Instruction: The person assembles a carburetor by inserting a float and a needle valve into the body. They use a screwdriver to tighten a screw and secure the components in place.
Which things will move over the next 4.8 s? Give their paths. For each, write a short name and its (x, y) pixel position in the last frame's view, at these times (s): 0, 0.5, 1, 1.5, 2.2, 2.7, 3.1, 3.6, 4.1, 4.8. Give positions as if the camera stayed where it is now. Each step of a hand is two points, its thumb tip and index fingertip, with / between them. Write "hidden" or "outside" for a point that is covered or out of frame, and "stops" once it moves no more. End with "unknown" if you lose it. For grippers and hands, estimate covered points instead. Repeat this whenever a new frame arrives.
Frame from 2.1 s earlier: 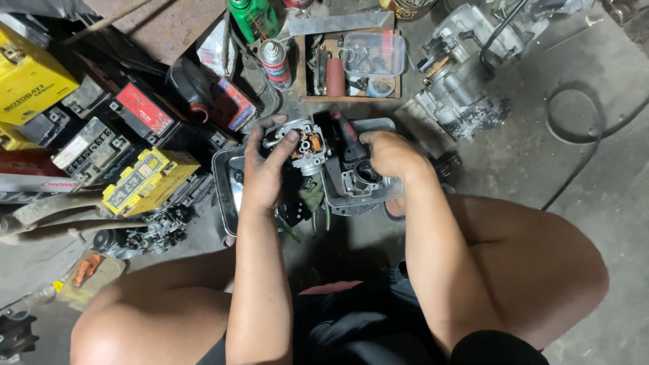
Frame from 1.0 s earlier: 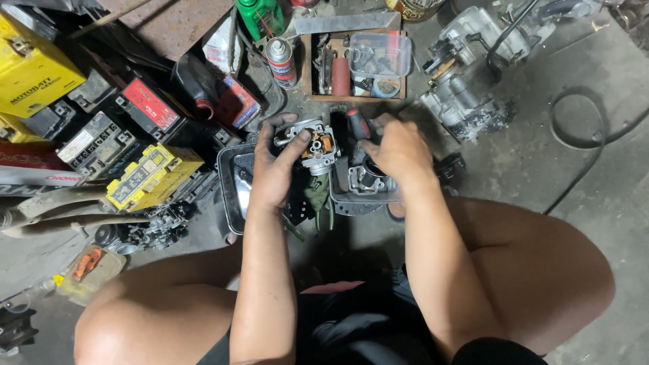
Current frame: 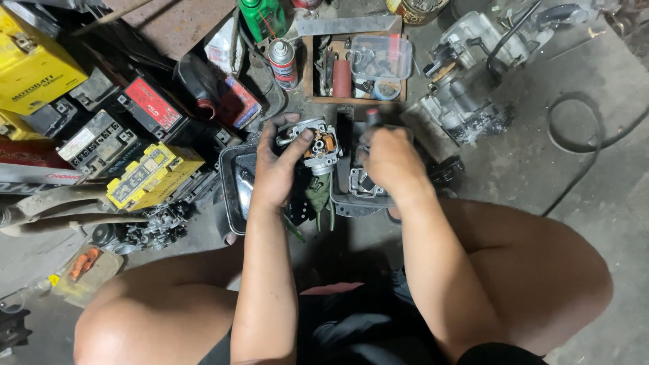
silver carburetor body with orange float: (317, 145) (315, 146) (315, 147) (318, 148) (317, 153) (318, 153) (320, 154) (335, 162) (332, 161) (329, 160)
red and black screwdriver: (372, 124) (380, 128) (386, 126) (381, 125) (363, 134) (351, 136) stops
small metal screw: hidden hidden hidden hidden hidden hidden hidden (401, 134) (338, 160) (334, 156)
left hand: (309, 132)/(294, 117) (306, 132)/(291, 117) (307, 133)/(291, 117) (312, 134)/(296, 119) (312, 138)/(296, 121) (309, 140)/(293, 121) (310, 139)/(296, 118) (331, 156)/(309, 119) (329, 155)/(306, 120) (327, 153)/(300, 117)
right hand: (363, 159)/(363, 148) (373, 166)/(371, 172) (380, 162)/(376, 167) (368, 152)/(365, 160) (360, 164)/(360, 172) (353, 162)/(353, 170) (359, 154)/(358, 148) (394, 133)/(387, 120) (342, 152)/(337, 154) (343, 153)/(340, 149)

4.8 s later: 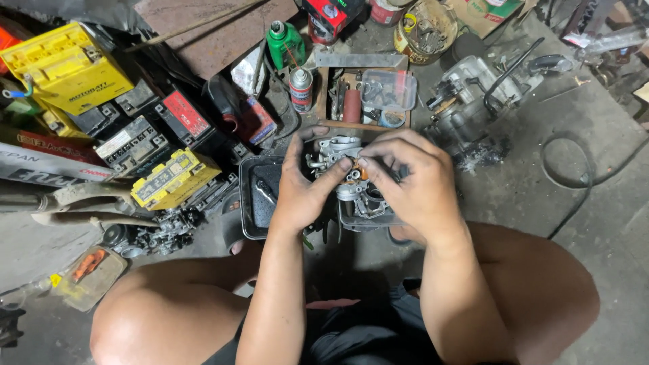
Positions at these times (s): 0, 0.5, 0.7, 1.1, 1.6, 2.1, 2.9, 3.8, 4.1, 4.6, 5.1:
silver carburetor body with orange float: (348, 167) (330, 163) (313, 158) (307, 157) (305, 156) (307, 156) (306, 157) (326, 163) (327, 166) stops
red and black screwdriver: (362, 155) (362, 155) (362, 155) (362, 155) hidden hidden hidden hidden hidden hidden (372, 145)
flat wire brush: (338, 163) (338, 163) (338, 163) (338, 163) (329, 171) (311, 207) (318, 206) (390, 166) (390, 159) (390, 147) hidden
left hand: (348, 160)/(324, 129) (327, 151)/(305, 128) (305, 145)/(286, 125) (296, 144)/(277, 125) (298, 143)/(279, 124) (301, 142)/(282, 125) (299, 143)/(280, 126) (320, 152)/(302, 133) (320, 154)/(306, 133) (326, 157)/(312, 134) (320, 154)/(307, 134)
right hand: (364, 158)/(362, 153) (359, 148)/(358, 139) (361, 155)/(365, 153) (348, 180)/(356, 178) (340, 169)/(348, 168) (311, 191)/(323, 190) (321, 185)/(333, 181) (407, 182)/(408, 181) (368, 162)/(373, 153) (368, 183)/(366, 174) (369, 158)/(380, 147)

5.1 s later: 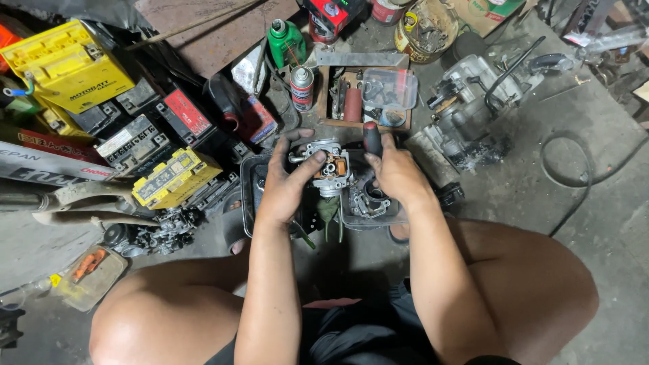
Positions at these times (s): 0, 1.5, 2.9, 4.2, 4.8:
silver carburetor body with orange float: (329, 167) (346, 167) (355, 166) (320, 164) (343, 189)
red and black screwdriver: (373, 144) (438, 143) (444, 136) (387, 137) (353, 140)
left hand: (322, 153)/(309, 133) (341, 155)/(328, 143) (355, 154)/(331, 137) (315, 149)/(305, 134) (352, 175)/(346, 143)
right hand: (371, 157)/(381, 146) (438, 158)/(438, 129) (430, 140)/(433, 108) (376, 139)/(382, 137) (364, 152)/(356, 141)

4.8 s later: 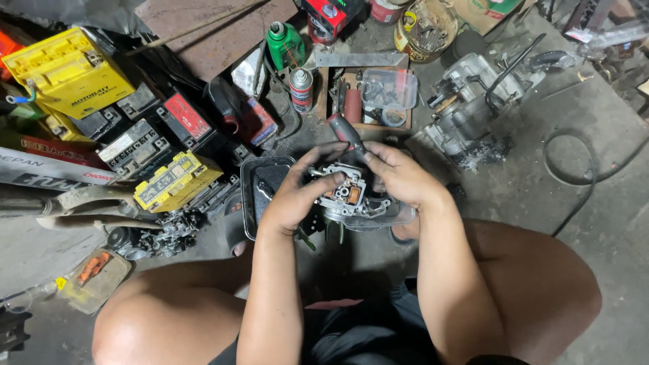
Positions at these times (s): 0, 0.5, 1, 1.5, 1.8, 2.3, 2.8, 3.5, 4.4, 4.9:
silver carburetor body with orange float: (342, 191) (351, 196) (346, 188) (317, 169) (312, 165) (317, 165) (320, 166) (322, 167) (326, 169) (327, 170)
red and black screwdriver: (352, 141) (335, 150) (326, 146) (283, 134) (275, 133) (276, 132) (281, 133) (285, 134) (290, 135) (292, 135)
left hand: (350, 177)/(344, 145) (360, 190)/(354, 148) (358, 184)/(348, 143) (316, 157)/(299, 121) (311, 150)/(290, 113) (315, 151)/(292, 116) (324, 152)/(300, 116) (325, 153)/(302, 118) (328, 155)/(307, 120) (329, 155)/(307, 120)
right hand: (363, 153)/(355, 142) (355, 160)/(348, 141) (360, 159)/(352, 146) (367, 176)/(371, 176) (363, 184)/(361, 188) (357, 183)/(359, 189) (355, 188)/(361, 196) (362, 180)/(362, 178) stops

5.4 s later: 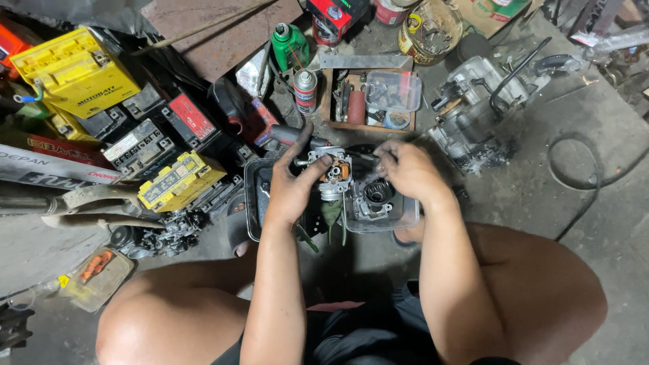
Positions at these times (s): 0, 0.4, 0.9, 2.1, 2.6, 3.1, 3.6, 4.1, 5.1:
silver carburetor body with orange float: (334, 172) (342, 173) (348, 175) (348, 176) (348, 178) (347, 180) (344, 183) (342, 183) (334, 179)
small brass needle jet: (375, 155) (384, 152) (364, 171) (356, 180) (355, 182) (351, 185) (349, 187) (346, 186) (336, 186)
left hand: (335, 158)/(313, 122) (345, 159)/(323, 123) (354, 163)/(331, 123) (354, 163)/(329, 122) (355, 165)/(331, 124) (352, 166)/(327, 121) (349, 168)/(326, 123) (346, 166)/(323, 123) (337, 164)/(317, 121)
right hand: (383, 155)/(376, 155) (397, 154)/(392, 145) (371, 172)/(363, 161) (362, 177)/(355, 172) (362, 179)/(353, 178) (360, 181)/(351, 179) (355, 186)/(350, 179) (353, 183)/(345, 181) (345, 179)/(336, 181)

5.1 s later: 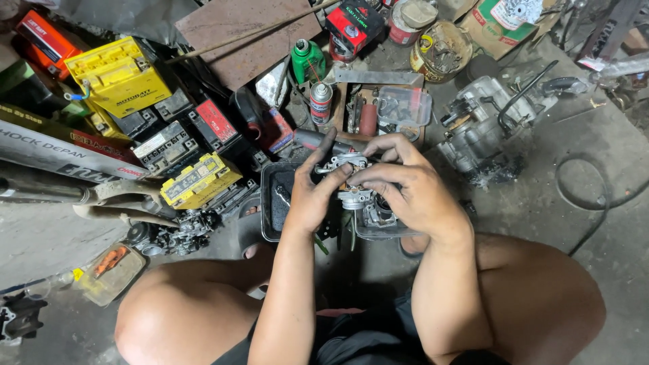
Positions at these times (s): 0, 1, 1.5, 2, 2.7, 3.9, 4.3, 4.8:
silver carburetor body with orange float: (351, 180) (346, 150) (346, 157) (345, 170) (347, 171) (345, 176) stops
red and black screwdriver: (320, 141) (311, 114) (309, 119) (311, 133) (314, 133) (313, 138) stops
small brass needle jet: (354, 186) (350, 152) (349, 158) (348, 174) (350, 175) stops
left hand: (355, 166)/(337, 126) (349, 132)/(329, 96) (344, 139)/(325, 102) (348, 156)/(328, 114) (350, 158)/(330, 115) (348, 162)/(329, 123) stops
right hand: (362, 180)/(354, 181) (356, 146)/(348, 144) (356, 152)/(346, 151) (353, 170)/(347, 165) (354, 171)/(349, 168) (353, 176)/(348, 173) (350, 180)/(346, 174) (354, 174)/(344, 175)

